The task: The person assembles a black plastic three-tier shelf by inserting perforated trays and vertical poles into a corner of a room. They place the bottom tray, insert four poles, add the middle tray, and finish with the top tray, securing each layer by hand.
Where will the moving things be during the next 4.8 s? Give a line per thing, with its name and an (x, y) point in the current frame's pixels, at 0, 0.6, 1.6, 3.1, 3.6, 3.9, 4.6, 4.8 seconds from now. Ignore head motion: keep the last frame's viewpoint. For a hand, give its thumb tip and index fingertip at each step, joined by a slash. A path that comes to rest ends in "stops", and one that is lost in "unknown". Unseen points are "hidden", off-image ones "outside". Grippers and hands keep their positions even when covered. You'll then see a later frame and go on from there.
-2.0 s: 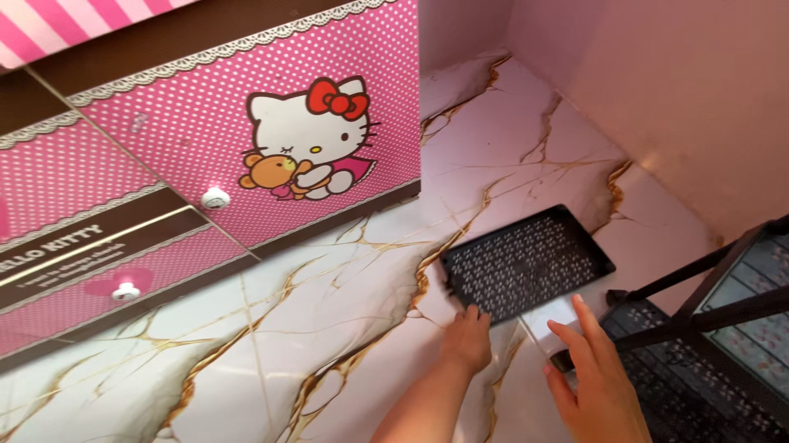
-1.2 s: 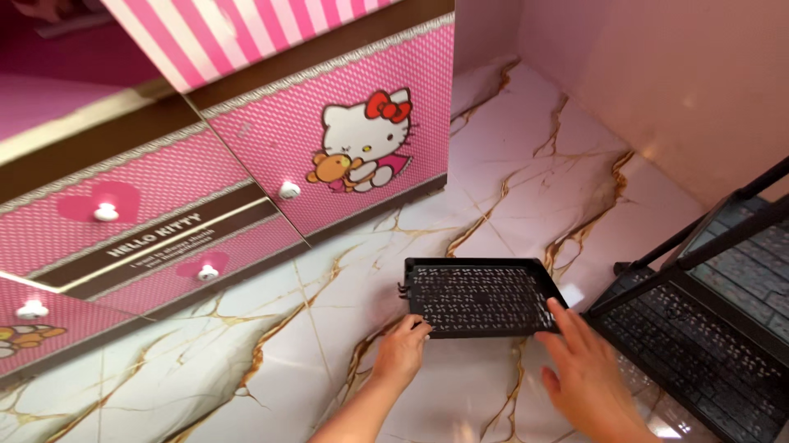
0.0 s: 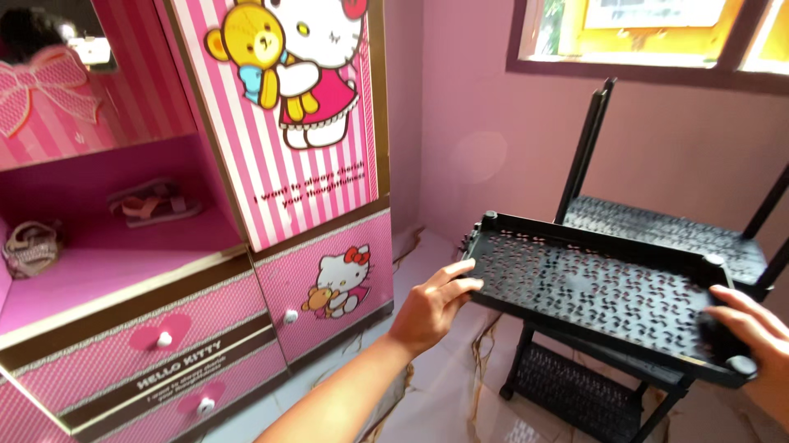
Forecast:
black perforated plastic tray: (598, 293) (693, 248) (717, 252) (672, 263) (680, 246) (728, 213) outside outside
left hand: (468, 297)/(477, 283) (513, 247)/(502, 180) (525, 160)/(538, 165) (530, 179)/(545, 203) (534, 170)/(547, 192) (567, 138)/(580, 158) (635, 7)/(635, 25) outside
right hand: (707, 354)/(715, 308) outside outside outside outside outside outside outside

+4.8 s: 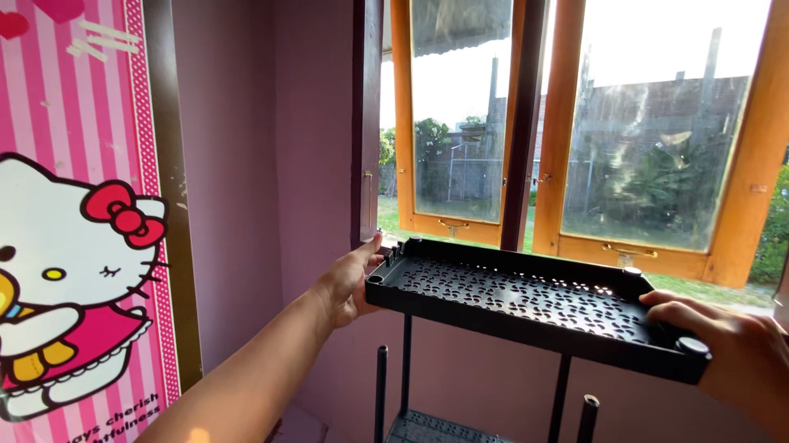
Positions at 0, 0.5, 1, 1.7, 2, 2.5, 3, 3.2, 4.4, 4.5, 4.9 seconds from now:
black perforated plastic tray: (524, 303) (503, 319) (495, 323) (484, 332) (484, 335) (484, 341) (496, 344) stops
left hand: (375, 238)/(385, 261) (381, 292)/(377, 289) (379, 313)/(384, 315) (377, 322)/(384, 327) (377, 321)/(385, 329) (378, 327)/(383, 335) (385, 327)/(387, 337) (382, 327)/(385, 339) (377, 351)/(387, 348) (375, 352)/(387, 349) (370, 326)/(376, 325)
right hand: (654, 362)/(654, 322) (605, 364)/(607, 338) (608, 355)/(594, 331) (592, 364)/(577, 343) (584, 370)/(575, 348) (619, 356)/(592, 319) (415, 361)/(402, 344) (403, 352)/(384, 332) (411, 351)/(389, 336) (409, 351)/(388, 336) (402, 352)/(389, 338)

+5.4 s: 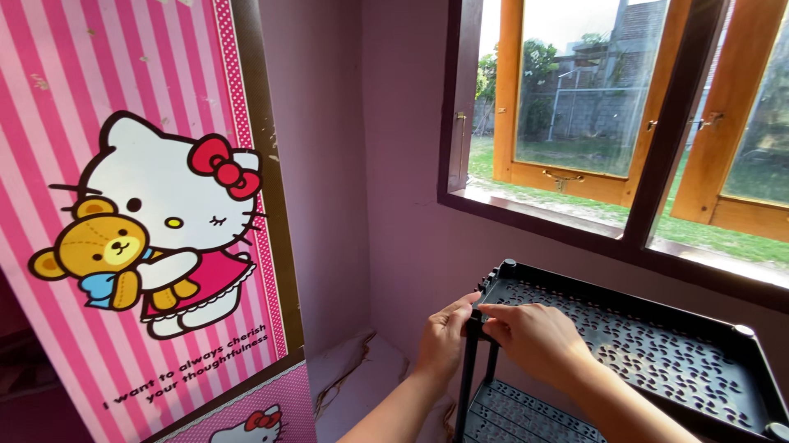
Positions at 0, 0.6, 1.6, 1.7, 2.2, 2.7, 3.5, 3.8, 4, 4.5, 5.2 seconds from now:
black perforated plastic tray: (629, 348) (623, 346) (613, 339) (611, 338) (615, 346) (606, 340) (609, 331) (608, 336) (609, 338) (610, 339) (623, 342)
black plastic shelf rack with poles: (530, 418) (530, 418) (530, 418) (530, 418) (530, 418) (530, 418) (530, 418) outside stops
left hand: (465, 306)/(480, 295) (464, 310)/(483, 304) (460, 308)/(457, 285) (464, 306)/(465, 300) (474, 305)/(481, 327) (586, 350)/(582, 335) (750, 424)/(757, 408) (723, 423)/(786, 409) (727, 424)/(788, 415) (716, 421)/(784, 422) (743, 442)/outside
right hand: (483, 326)/(476, 305) (487, 327)/(482, 316) (517, 343)/(520, 334) (524, 338)/(524, 336) (526, 340)/(526, 338) (603, 360)/(600, 346) outside outside/(704, 433) outside/(707, 431) outside/(706, 423) outside/(711, 417)

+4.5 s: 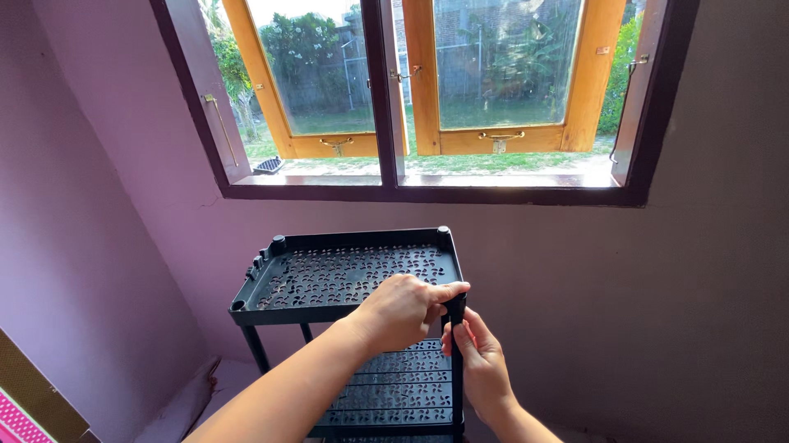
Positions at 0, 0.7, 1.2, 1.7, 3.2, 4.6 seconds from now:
black perforated plastic tray: (351, 277) (354, 276) (351, 275) (353, 278) (351, 281) (321, 283)
black plastic shelf rack with poles: (392, 388) (396, 383) (395, 385) (393, 380) (360, 417) (320, 409)
left hand: (430, 308)/(467, 287) (443, 315)/(470, 290) (459, 299)/(456, 293) (464, 302)/(458, 291) (393, 356)/(375, 301) (302, 314)/(297, 322)
right hand: (456, 324)/(443, 309) (455, 325)/(445, 303) (453, 329)/(440, 312) (459, 322)/(446, 332) (435, 248)/(423, 245) (353, 351)/(371, 338)

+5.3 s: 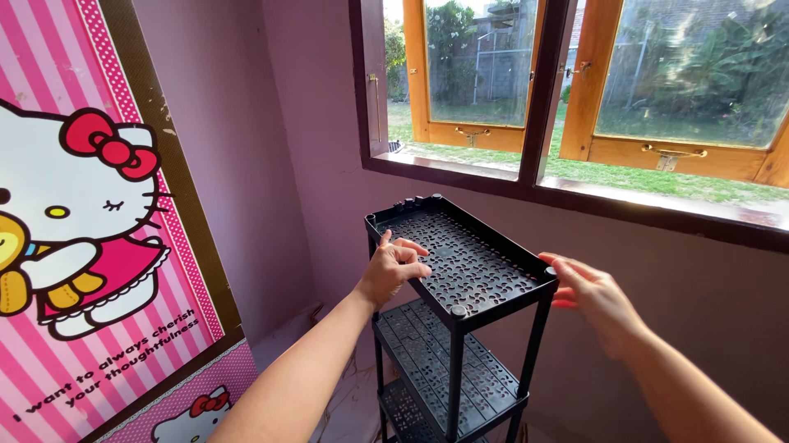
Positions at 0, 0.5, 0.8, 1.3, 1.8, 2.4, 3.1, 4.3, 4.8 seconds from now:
black perforated plastic tray: (456, 258) (449, 256) (444, 257) (433, 259) (438, 251) (435, 252) (431, 253) (431, 249) (444, 260)
black plastic shelf rack with poles: (446, 367) (440, 365) (438, 366) (438, 374) (447, 366) (444, 364) (440, 366) (431, 380) (429, 377)
left hand: (427, 267)/(413, 280) (408, 267)/(393, 274) (400, 258)/(382, 265) (414, 244)/(404, 250) (508, 306)/(504, 287) (513, 303)/(505, 300) (512, 308)/(495, 310) (503, 307)/(488, 301) (463, 338)/(450, 324)
right hand: (561, 261)/(545, 256) (546, 280)/(527, 264) (537, 287)/(520, 271) (509, 295)/(495, 278) (504, 326)/(502, 299) (475, 322)/(490, 347) (473, 327)/(486, 341) (526, 276)/(510, 256) (502, 278)/(494, 261)

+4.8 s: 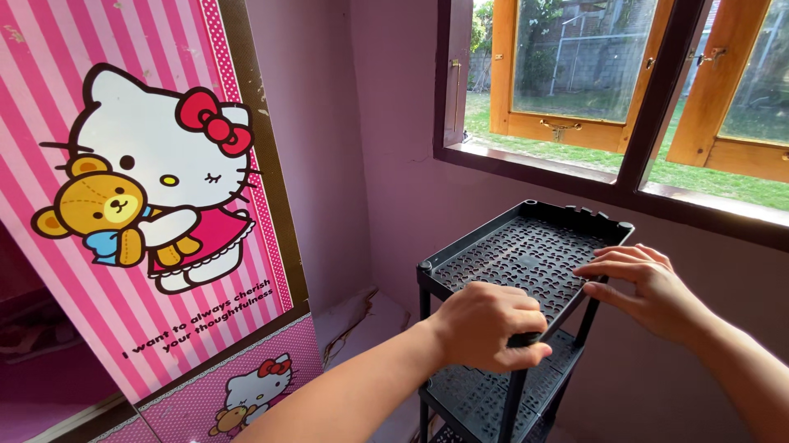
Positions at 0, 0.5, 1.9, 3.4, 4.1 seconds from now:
black perforated plastic tray: (524, 265) (530, 249) (517, 244) (509, 254) (522, 258)
black plastic shelf rack with poles: (499, 388) (503, 356) (507, 357) (538, 346) (548, 349)
left hand: (547, 354)/(531, 336) (464, 299)/(468, 285) (571, 274)/(566, 270) (618, 289)/(628, 268) (625, 291)/(639, 268)
right hand: (587, 292)/(578, 272) (540, 273)/(544, 268) (614, 307)/(601, 302) (613, 307)/(586, 304) (614, 308)/(587, 304)

